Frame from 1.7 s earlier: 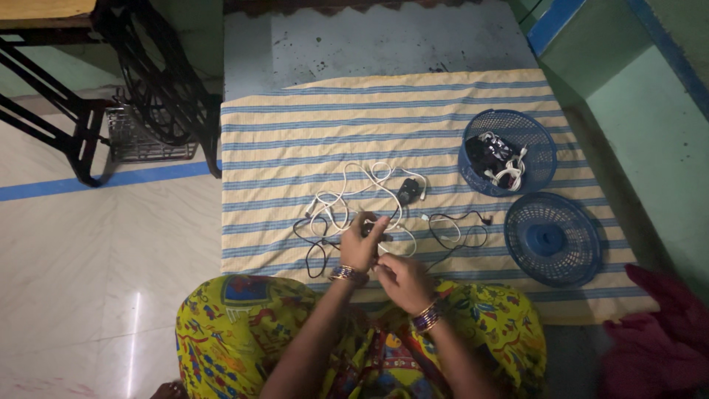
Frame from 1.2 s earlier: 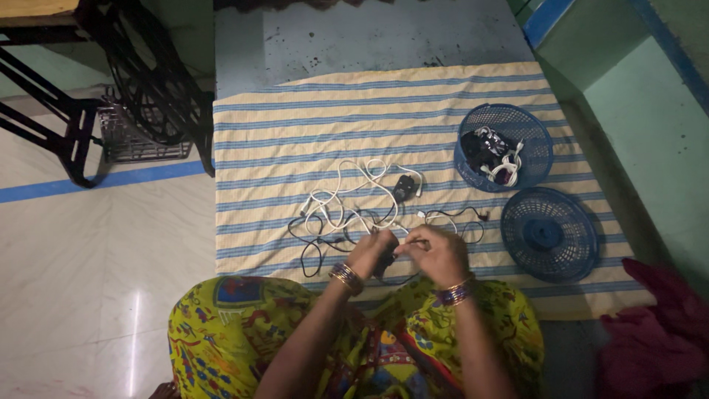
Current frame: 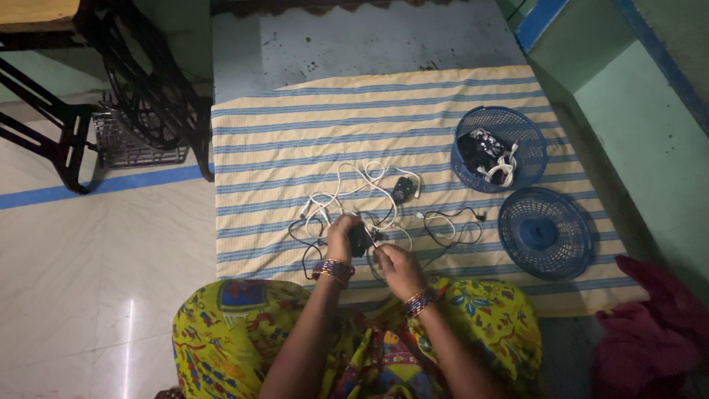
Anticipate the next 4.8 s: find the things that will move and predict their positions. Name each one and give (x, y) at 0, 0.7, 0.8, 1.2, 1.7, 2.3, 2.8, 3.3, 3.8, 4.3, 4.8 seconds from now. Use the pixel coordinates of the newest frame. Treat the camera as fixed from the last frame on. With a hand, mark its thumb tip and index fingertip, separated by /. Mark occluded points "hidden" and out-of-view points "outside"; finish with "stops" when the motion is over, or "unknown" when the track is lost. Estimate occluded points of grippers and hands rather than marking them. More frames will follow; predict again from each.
black charger with cord: (358, 237) (340, 230) (337, 229) (356, 230) (383, 255) (385, 259) (387, 253) (389, 262) (395, 250) (393, 252) (387, 249)
left hand: (352, 217)/(358, 223) (340, 210)/(342, 213) (345, 212)/(342, 215) (373, 216)/(358, 225) (387, 232)/(386, 244) (402, 252)/(399, 253) (406, 264)/(392, 251) (409, 260)/(398, 250) (397, 262)/(399, 231) (406, 263)/(405, 238) (388, 232)/(393, 229)
right hand: (380, 250)/(375, 249) (361, 262)/(361, 276) (360, 269)/(362, 278) (371, 262)/(374, 268) (418, 238)/(409, 244) (414, 239)/(412, 236) (412, 241)/(412, 238) (415, 239)/(413, 234) (410, 248)/(409, 238) (418, 239)/(410, 233) (400, 247)/(403, 238)

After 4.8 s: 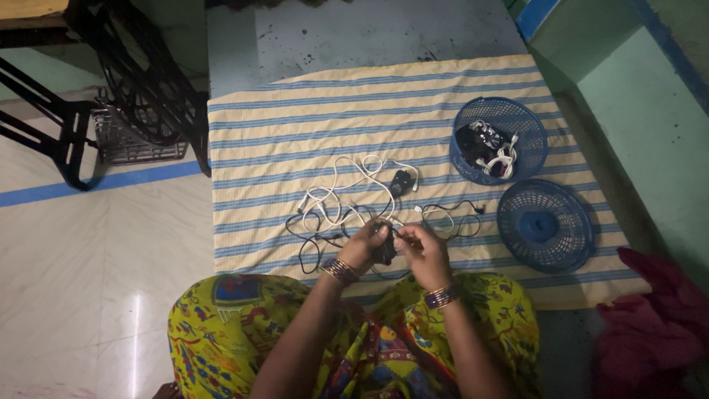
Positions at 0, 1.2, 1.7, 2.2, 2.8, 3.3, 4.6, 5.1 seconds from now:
black charger with cord: (384, 244) (386, 237) (384, 242) (384, 242) (385, 239) (381, 231) (376, 225) (366, 223)
left hand: (386, 227)/(391, 224) (393, 229)/(387, 220) (385, 229)/(380, 222) (377, 226)/(382, 221) (377, 222)/(379, 216) (373, 218)/(372, 210) (371, 215)/(368, 212) (354, 208)/(353, 205)
right hand: (398, 242)/(400, 232) (403, 236)/(402, 229) (395, 233)/(398, 233) (402, 238)/(404, 235) (394, 234)/(394, 230) (375, 250)/(390, 225) (378, 232)/(381, 231) (382, 249)/(387, 245)

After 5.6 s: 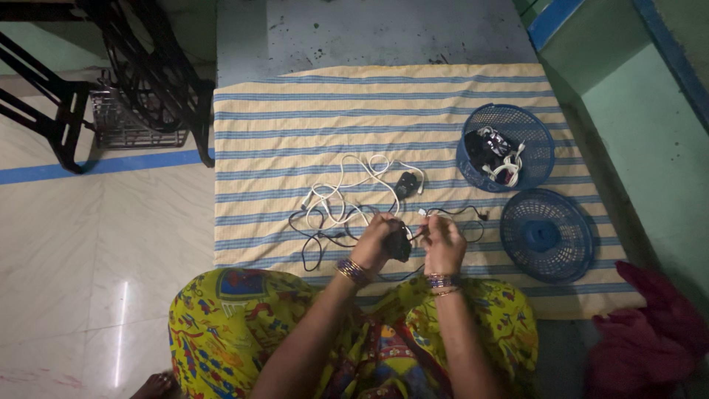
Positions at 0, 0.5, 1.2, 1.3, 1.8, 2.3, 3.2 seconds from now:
black charger with cord: (397, 242) (391, 238) (396, 246) (395, 247) (394, 242) (382, 229) (383, 230)
left hand: (395, 223)/(394, 220) (399, 239)/(390, 219) (393, 227)/(396, 222) (394, 230)/(396, 223) (387, 225)/(391, 221) (363, 209)/(377, 215) (363, 209)/(375, 215)
right hand: (434, 217)/(433, 219) (409, 244)/(406, 227) (413, 249)/(412, 224) (409, 252)/(413, 221) (406, 235)/(405, 231) (398, 242)/(405, 233) (384, 251)/(401, 218)

